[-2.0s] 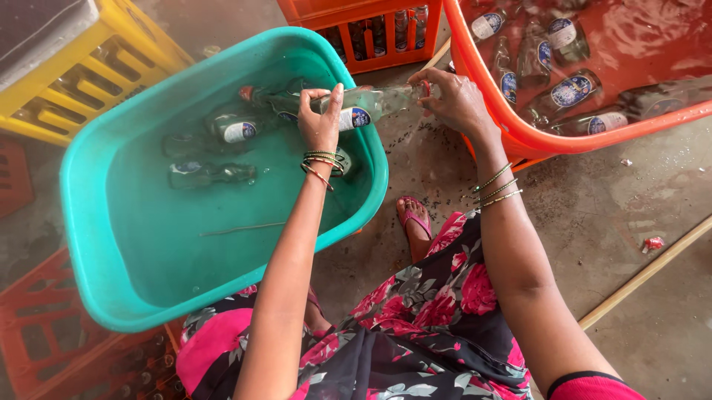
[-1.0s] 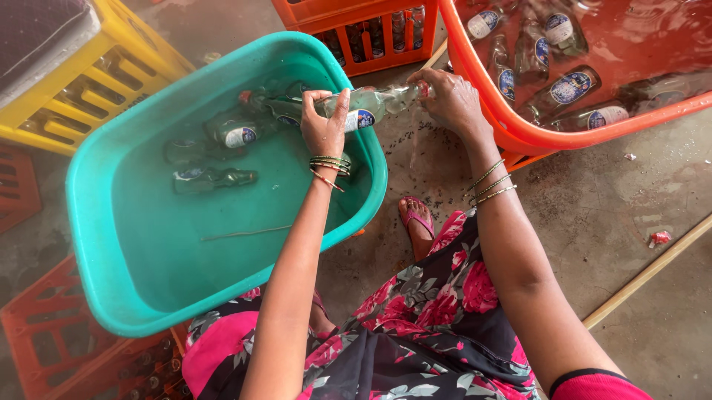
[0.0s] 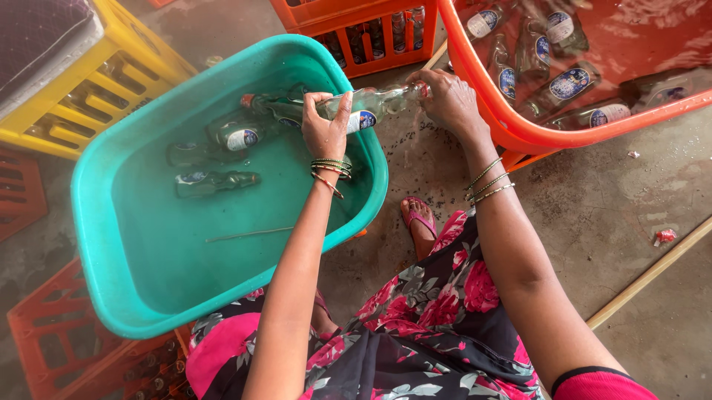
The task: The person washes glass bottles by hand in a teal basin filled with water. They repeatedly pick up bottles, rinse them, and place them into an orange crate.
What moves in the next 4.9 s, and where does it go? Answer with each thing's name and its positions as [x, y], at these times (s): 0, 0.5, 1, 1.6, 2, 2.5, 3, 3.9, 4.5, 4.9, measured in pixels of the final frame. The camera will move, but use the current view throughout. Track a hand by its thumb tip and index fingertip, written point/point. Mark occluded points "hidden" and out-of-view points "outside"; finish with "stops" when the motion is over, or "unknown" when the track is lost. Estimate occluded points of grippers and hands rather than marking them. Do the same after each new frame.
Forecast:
clear glass soda bottle with blue-white label: [372, 106] [374, 103] [374, 102] [374, 102] [373, 101] [372, 100] [365, 102] [375, 78] [354, 97] [358, 98]
left hand: [350, 94]/[327, 99] [353, 91]/[330, 96] [355, 91]/[331, 95] [355, 90]/[330, 94] [355, 90]/[330, 94] [354, 89]/[329, 93] [355, 82]/[328, 85] [365, 26]/[332, 31] [300, 95]/[320, 104] [330, 117]/[317, 100]
right hand: [424, 97]/[411, 81] [427, 94]/[413, 78] [426, 92]/[414, 77] [426, 93]/[414, 76] [422, 93]/[411, 78] [423, 94]/[410, 79] [418, 97]/[403, 89] [407, 89]/[412, 75] [390, 78]/[392, 57] [398, 87]/[400, 63]

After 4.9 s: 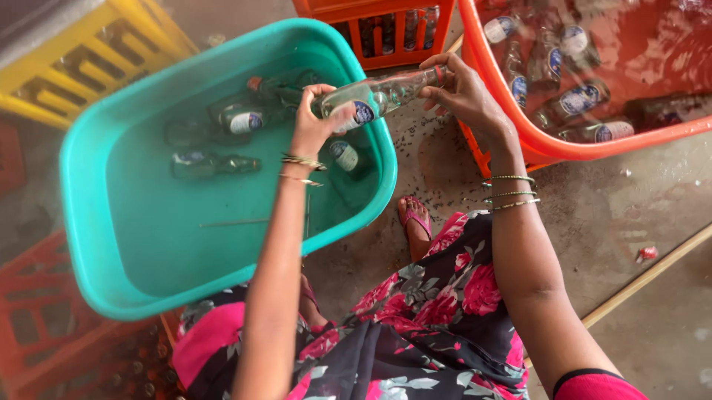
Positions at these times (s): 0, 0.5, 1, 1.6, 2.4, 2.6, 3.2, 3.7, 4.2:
clear glass soda bottle with blue-white label: [376, 98] [296, 187] [301, 180] [298, 180] [298, 182] [303, 182] [308, 183] [268, 151] [248, 147]
left hand: [346, 114]/[333, 95] [276, 213]/[268, 187] [272, 195]/[270, 175] [256, 187]/[256, 180] [257, 190]/[257, 185] [263, 190]/[263, 181] [272, 192]/[272, 181] [261, 182]/[249, 160] [195, 154]/[232, 165]
right hand: [419, 91]/[422, 67] [324, 178]/[317, 158] [334, 181]/[327, 161] [334, 179]/[325, 159] [334, 179]/[328, 160] [338, 180]/[333, 160] [347, 178]/[343, 162] [287, 101]/[299, 96] [270, 104]/[285, 102]

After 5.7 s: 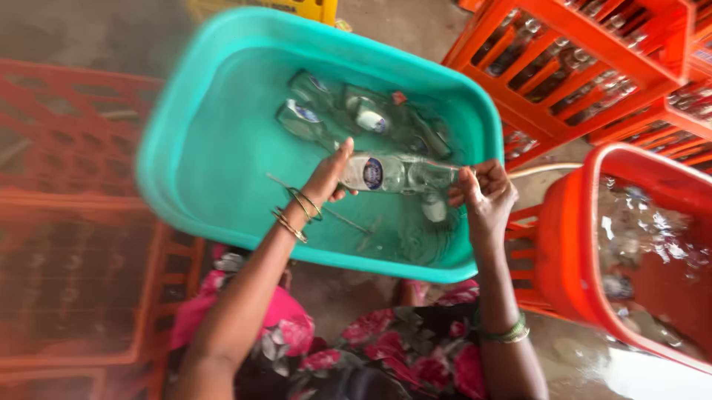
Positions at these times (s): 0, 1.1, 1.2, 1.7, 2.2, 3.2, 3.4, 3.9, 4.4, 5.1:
clear glass soda bottle with blue-white label: [396, 173] [462, 167] [467, 163] [469, 154] [481, 143] [509, 139] [518, 140] [517, 130] [475, 144] [377, 164]
left hand: [347, 138]/[355, 172] [425, 131]/[420, 134] [433, 124]/[427, 127] [460, 111]/[445, 113] [486, 104]/[466, 102] [536, 110]/[517, 91] [556, 114]/[538, 90] [569, 92]/[552, 64] [457, 95]/[426, 100] [339, 178]/[344, 144]
right hand: [460, 163]/[463, 179] [520, 191]/[519, 176] [521, 189]/[522, 173] [501, 200]/[512, 179] [499, 198]/[516, 174] [508, 192]/[528, 172] [509, 193]/[524, 175] [493, 184]/[504, 171] [534, 167]/[516, 166] [424, 178]/[423, 162]

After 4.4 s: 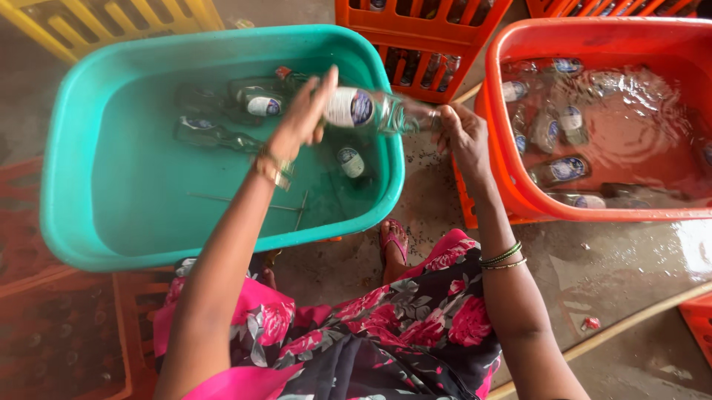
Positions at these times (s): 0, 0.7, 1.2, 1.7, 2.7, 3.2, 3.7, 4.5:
clear glass soda bottle with blue-white label: [380, 111] [311, 161] [314, 176] [319, 178] [318, 177] [316, 177] [295, 132] [265, 118]
left hand: [337, 77]/[326, 88] [285, 186]/[278, 154] [278, 174]/[281, 167] [282, 178]/[280, 167] [282, 181]/[280, 168] [283, 175]/[281, 164] [287, 176]/[276, 144] [213, 112]/[228, 134]
right hand: [439, 111]/[430, 115] [353, 159]/[350, 143] [349, 182]/[344, 163] [355, 183]/[350, 167] [353, 187]/[348, 169] [345, 187]/[344, 169] [328, 97]/[331, 93] [307, 94]/[322, 108]

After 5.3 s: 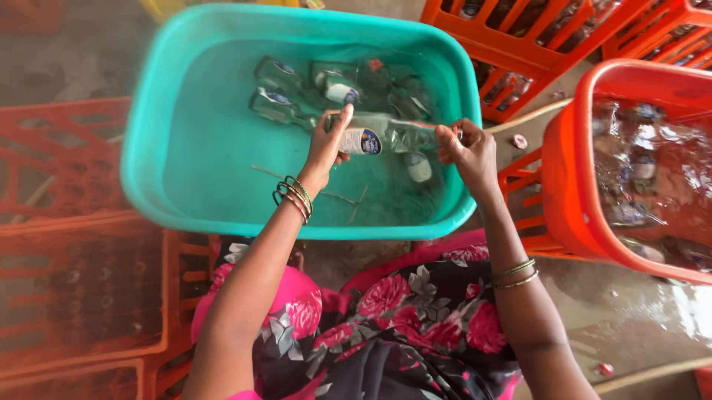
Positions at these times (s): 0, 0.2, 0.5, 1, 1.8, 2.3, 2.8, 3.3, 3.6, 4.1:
clear glass soda bottle with blue-white label: [385, 134] [411, 119] [447, 133] [473, 125] [505, 100] [475, 104] [368, 102] [307, 105] [300, 104] [310, 98]
left hand: [349, 109]/[349, 122] [384, 104]/[368, 97] [425, 114]/[405, 105] [465, 98]/[438, 90] [531, 80]/[495, 55] [479, 60]/[462, 62] [374, 160]/[357, 115] [324, 147]/[300, 117] [321, 136]/[289, 116] [316, 125]/[311, 100]
right hand: [443, 129]/[448, 140] [465, 143]/[470, 130] [489, 165]/[501, 141] [498, 160]/[517, 143] [504, 153]/[520, 133] [512, 130]/[492, 160] [350, 48]/[363, 41] [368, 90]/[350, 95] [351, 74]/[327, 74] [300, 72]/[300, 48]

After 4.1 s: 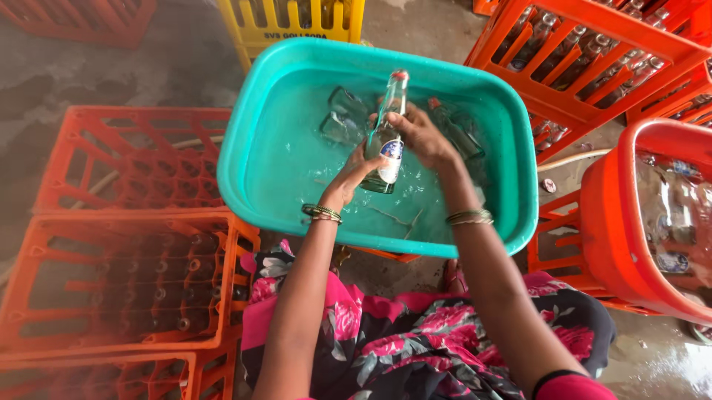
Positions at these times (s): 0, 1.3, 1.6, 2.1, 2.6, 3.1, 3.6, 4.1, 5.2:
clear glass soda bottle with blue-white label: [387, 136] [401, 157] [403, 151] [373, 148] [375, 147] [381, 144] [397, 162] [395, 162] [382, 205]
left hand: [389, 158]/[382, 137] [403, 165]/[406, 162] [411, 175]/[390, 147] [387, 154]/[377, 149] [391, 165]/[365, 147] [386, 139]/[386, 138] [377, 134]/[405, 152] [374, 131]/[409, 154] [352, 207]/[350, 199]
right hand: [389, 115]/[383, 95] [438, 80]/[414, 102] [460, 79]/[436, 92] [423, 129]/[414, 129] [380, 154]/[378, 145] [580, 168]/[570, 149] [395, 131]/[400, 115] [426, 106]/[395, 114] [408, 199]/[405, 180]

